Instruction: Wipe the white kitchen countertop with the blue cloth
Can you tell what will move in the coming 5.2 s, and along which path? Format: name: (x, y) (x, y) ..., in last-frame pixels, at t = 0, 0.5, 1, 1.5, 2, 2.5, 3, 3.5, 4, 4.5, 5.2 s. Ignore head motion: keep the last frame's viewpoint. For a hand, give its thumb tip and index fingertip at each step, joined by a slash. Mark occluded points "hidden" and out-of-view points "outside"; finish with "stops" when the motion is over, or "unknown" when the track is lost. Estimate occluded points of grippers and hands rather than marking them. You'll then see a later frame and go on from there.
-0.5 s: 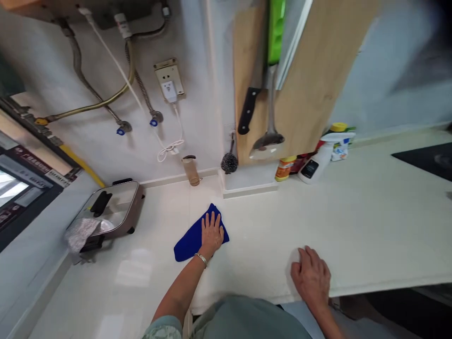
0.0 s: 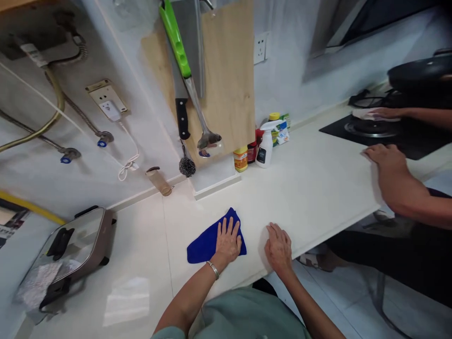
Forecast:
blue cleaning cloth: (215, 239) (227, 249) (207, 274) (148, 324) (104, 337) outside outside (74, 336) (129, 298) (177, 251) (230, 229)
left hand: (239, 238)/(239, 222) (255, 260)/(260, 241) (223, 293)/(231, 275) (164, 333)/(175, 311) (126, 327)/(132, 307) (93, 311)/(92, 302) (79, 304)/(70, 302) (94, 300)/(86, 298) (139, 279)/(131, 273) (188, 235)/(181, 228) (249, 230)/(250, 216)

